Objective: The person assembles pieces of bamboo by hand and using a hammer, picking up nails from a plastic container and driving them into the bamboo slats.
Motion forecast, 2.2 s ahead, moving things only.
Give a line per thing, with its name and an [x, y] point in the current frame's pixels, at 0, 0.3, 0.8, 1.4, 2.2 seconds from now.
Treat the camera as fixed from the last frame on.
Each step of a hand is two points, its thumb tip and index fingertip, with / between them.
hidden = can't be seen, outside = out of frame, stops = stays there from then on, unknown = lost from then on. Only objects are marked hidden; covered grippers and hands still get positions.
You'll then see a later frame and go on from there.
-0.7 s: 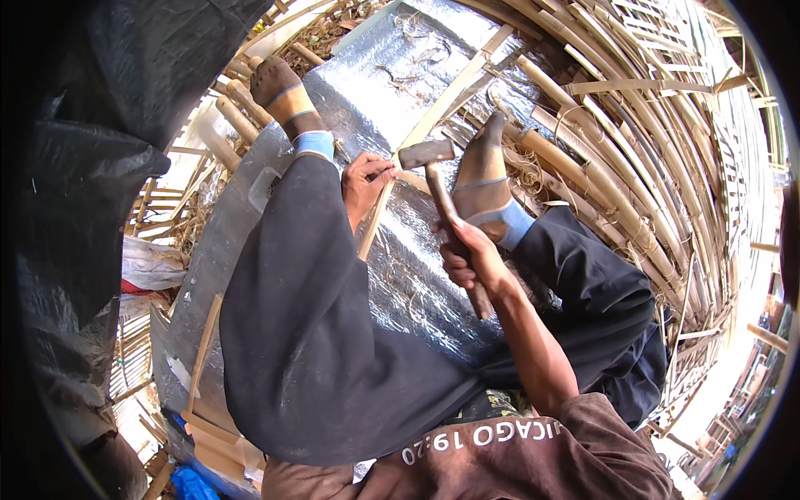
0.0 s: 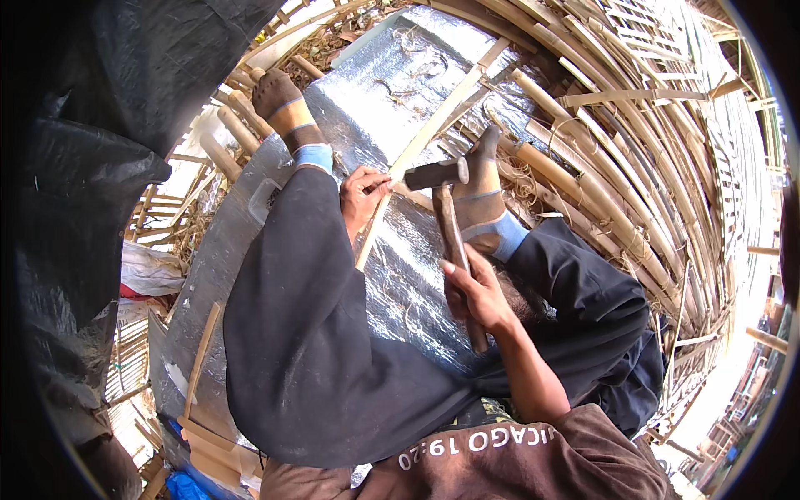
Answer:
hammer with wooden handle: [450, 229] [466, 218] [440, 208] [446, 219] [447, 258]
left hand: [392, 183]/[389, 177] [393, 183]/[390, 177] [402, 199]/[394, 178] [388, 203]/[392, 177] [375, 211]/[369, 195]
right hand: [447, 269]/[448, 265] [451, 251]/[466, 234] [437, 238]/[450, 218] [439, 249]/[452, 233] [453, 296]/[462, 277]

